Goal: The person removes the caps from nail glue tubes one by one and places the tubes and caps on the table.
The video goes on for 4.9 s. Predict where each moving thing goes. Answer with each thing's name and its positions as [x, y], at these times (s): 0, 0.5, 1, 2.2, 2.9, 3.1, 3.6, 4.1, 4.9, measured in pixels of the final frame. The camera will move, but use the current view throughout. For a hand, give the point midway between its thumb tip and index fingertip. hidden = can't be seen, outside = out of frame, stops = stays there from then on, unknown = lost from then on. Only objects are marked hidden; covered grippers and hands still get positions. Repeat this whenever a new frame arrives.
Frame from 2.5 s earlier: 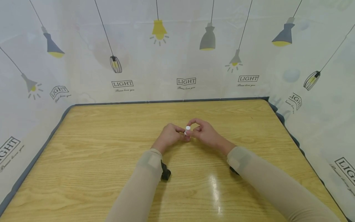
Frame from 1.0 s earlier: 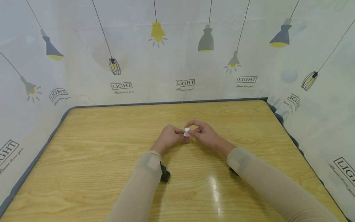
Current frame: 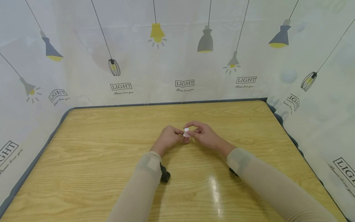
white nail glue brush cap: [186, 130] [187, 130] [187, 130] [191, 124] [194, 122] [196, 125] [195, 129] [193, 133] [194, 135]
right hand: [185, 129] [185, 128] [186, 129] [191, 123] [195, 120] [197, 123] [193, 127] [192, 133] [192, 134]

